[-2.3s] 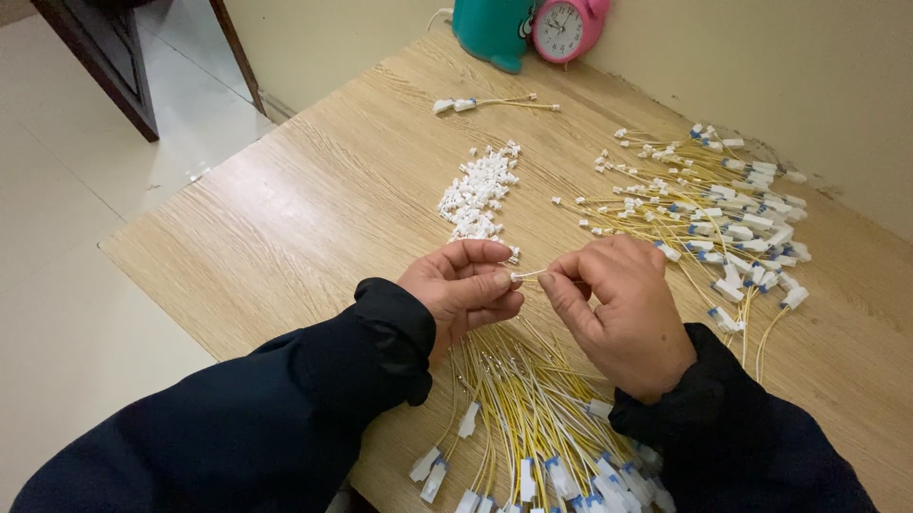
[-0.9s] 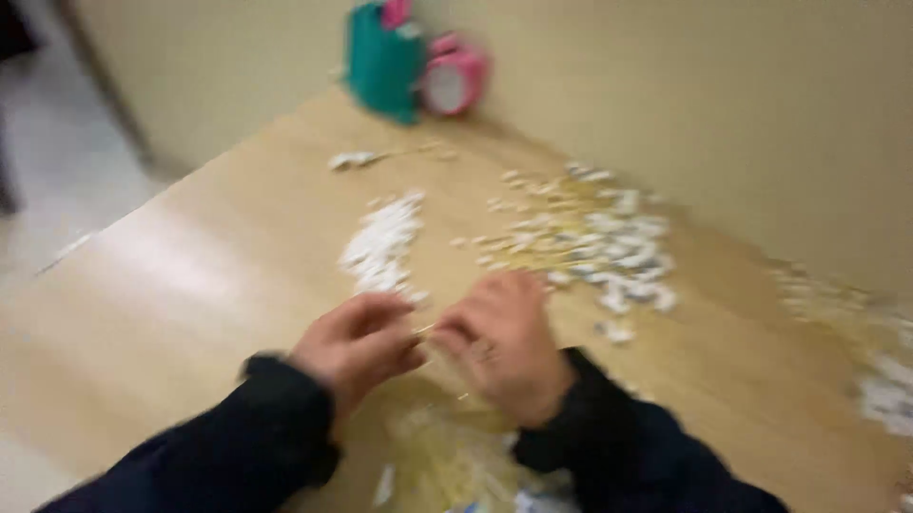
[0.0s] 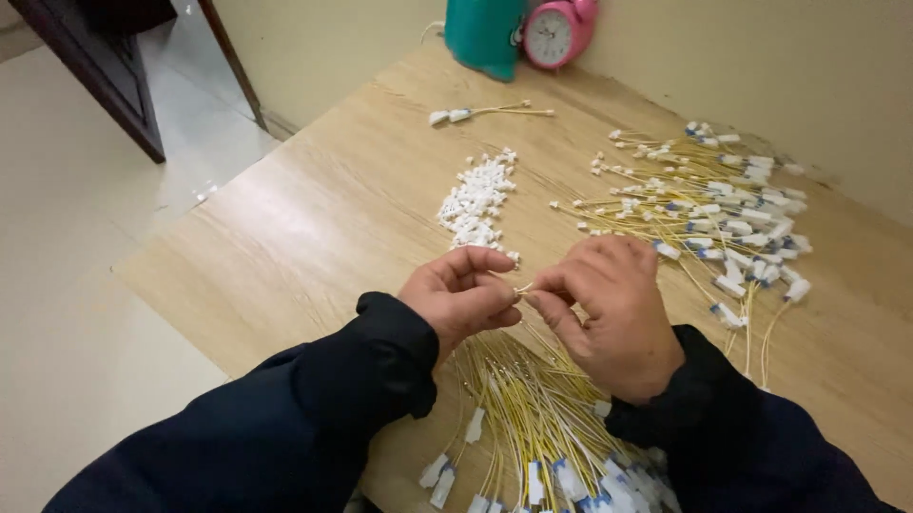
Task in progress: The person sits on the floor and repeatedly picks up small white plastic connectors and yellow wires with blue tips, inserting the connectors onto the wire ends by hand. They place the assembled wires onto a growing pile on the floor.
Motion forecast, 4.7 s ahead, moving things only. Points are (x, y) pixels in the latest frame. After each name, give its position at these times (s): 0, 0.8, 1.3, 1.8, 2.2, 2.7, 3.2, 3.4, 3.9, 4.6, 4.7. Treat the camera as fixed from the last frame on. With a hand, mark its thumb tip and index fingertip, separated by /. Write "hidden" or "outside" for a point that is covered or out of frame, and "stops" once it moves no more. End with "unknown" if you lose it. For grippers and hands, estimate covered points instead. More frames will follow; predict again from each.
yellow and white wire with blue-tipped plug: (526, 289) (530, 254) (528, 258) (524, 257) (645, 230) hidden hidden hidden hidden hidden hidden
yellow and white wire with blue-tipped plug: hidden hidden hidden hidden (618, 389) (618, 389) (622, 332) (629, 331) (694, 315) (755, 463) (769, 458)
small white plastic connector: (515, 291) (517, 256) (517, 261) (514, 258) hidden hidden hidden hidden hidden hidden hidden
left hand: (511, 294)/(507, 267) (513, 257)/(508, 226) (510, 260)/(505, 232) (511, 261)/(502, 231) (473, 305)/(480, 286) (502, 362)/(506, 326) (463, 423)/(485, 410) (463, 410)/(483, 395) (426, 354)/(447, 305) (586, 316)/(592, 287) (583, 307)/(587, 282)
right hand: (528, 290)/(538, 294) (535, 253)/(541, 258) (535, 257)/(540, 264) (531, 252)/(536, 258) (665, 215)/(669, 229) (640, 373)/(633, 339) (667, 332)/(666, 315) (683, 310)/(671, 289) (681, 293)/(684, 275) (693, 385)/(700, 353) (699, 385)/(706, 353)

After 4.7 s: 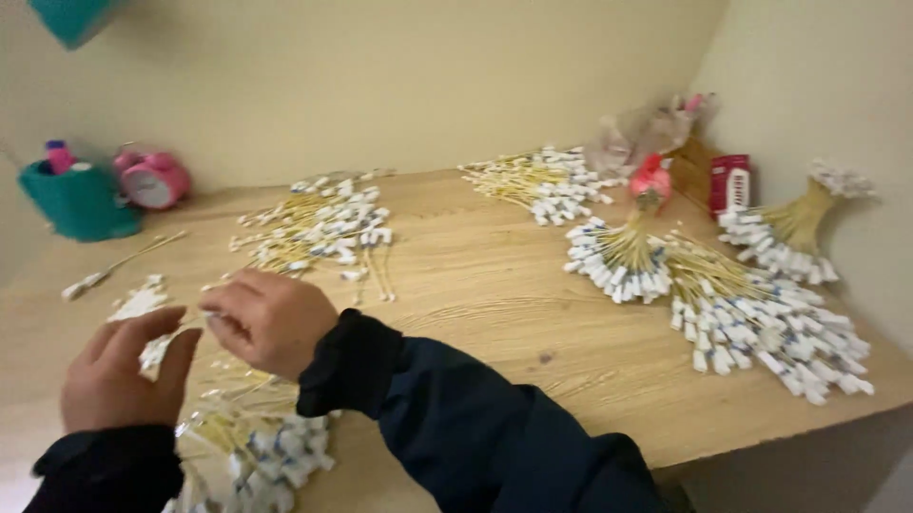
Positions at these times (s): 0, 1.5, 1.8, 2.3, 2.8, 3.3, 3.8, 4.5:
yellow and white wire with blue-tipped plug: (193, 321) (148, 323) (141, 310) (152, 320) (151, 310) (151, 315) (114, 310) (100, 311)
left hand: (191, 332)/(176, 316) (194, 326)/(195, 323) (180, 328)/(180, 326) (208, 350)/(203, 345) (199, 340)/(191, 328) (212, 346)/(204, 342) (144, 315)/(152, 316) (151, 320)/(165, 321)
right hand: (212, 318)/(202, 301) (185, 315)/(192, 324) (184, 298)/(195, 309) (192, 316)/(194, 310) (191, 308)/(190, 303) (186, 312)/(188, 310) (160, 308)/(161, 311) (147, 303)/(153, 314)

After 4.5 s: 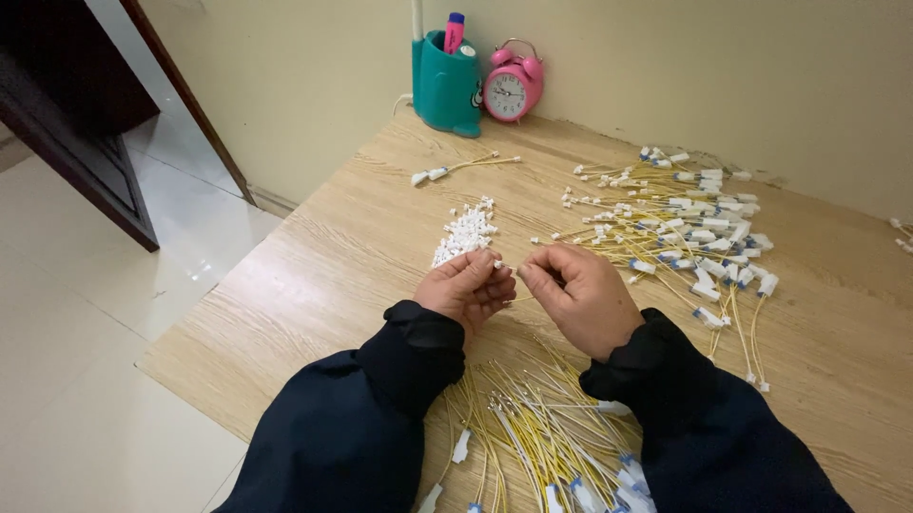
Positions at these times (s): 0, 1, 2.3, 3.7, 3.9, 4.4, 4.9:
left hand: (491, 257)/(497, 261) (497, 256)/(504, 261) (486, 243)/(487, 242) (486, 254)/(482, 247) stops
right hand: (525, 260)/(521, 270) (525, 265)/(531, 283) (502, 269)/(499, 273) (510, 263)/(519, 273) (508, 268)/(517, 274) stops

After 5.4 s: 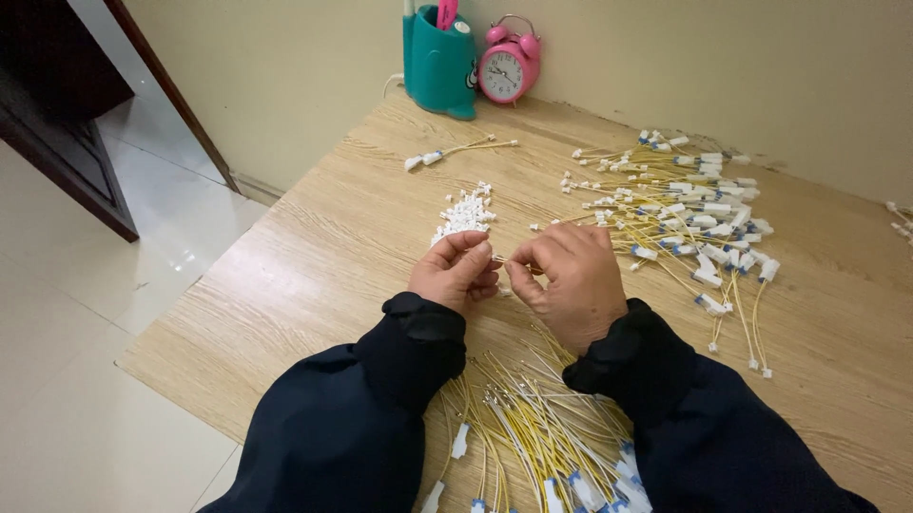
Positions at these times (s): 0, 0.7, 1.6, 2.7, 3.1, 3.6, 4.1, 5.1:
yellow and white wire with blue-tipped plug: hidden hidden (577, 373) (573, 250) (542, 261) (553, 246) (538, 260) (541, 257)
left hand: (488, 247)/(484, 238) (488, 244)/(486, 235) (512, 294)/(514, 283) (514, 255)/(514, 237) (524, 267)/(521, 253) (510, 289)/(507, 271) (511, 277)/(510, 275) (501, 248)/(509, 241)
right hand: (512, 257)/(520, 268) (513, 258)/(517, 262) (589, 374)/(593, 356) (640, 215)/(616, 229) (556, 253)/(548, 243) (564, 252)/(562, 250) (550, 257)/(547, 255) (545, 259)/(545, 253)

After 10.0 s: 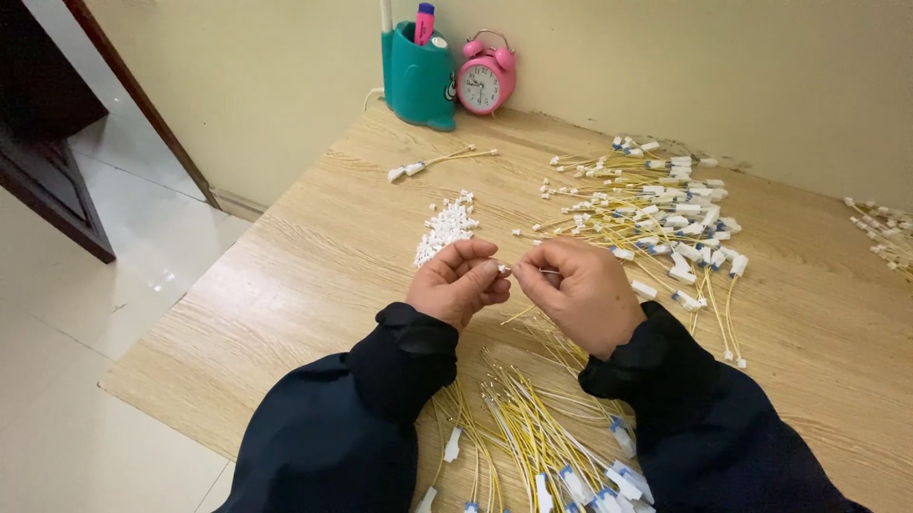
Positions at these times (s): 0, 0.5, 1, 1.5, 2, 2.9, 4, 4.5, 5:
yellow and white wire with blue-tipped plug: (522, 271) (511, 257) (511, 262) (515, 262) (515, 262) (514, 266) (612, 256) hidden hidden
bunch of yellow wires with blue-tipped plugs: (542, 432) (542, 432) (542, 432) (542, 432) (542, 432) (542, 432) (542, 432) (542, 432) (533, 450)
left hand: (496, 264)/(493, 249) (481, 256)/(476, 240) (484, 258)/(479, 242) (487, 261)/(484, 245) (487, 262)/(485, 245) (489, 263)/(486, 247) (495, 265)/(489, 247) (439, 293)/(436, 248) outside/(532, 428)
right hand: (520, 267)/(522, 273) (518, 263)/(507, 270) (516, 263)/(515, 266) (525, 259)/(525, 264) (525, 256)/(528, 266) (522, 259)/(525, 268) (619, 250)/(618, 240) (640, 451)/(628, 345) (593, 482)/(576, 377)

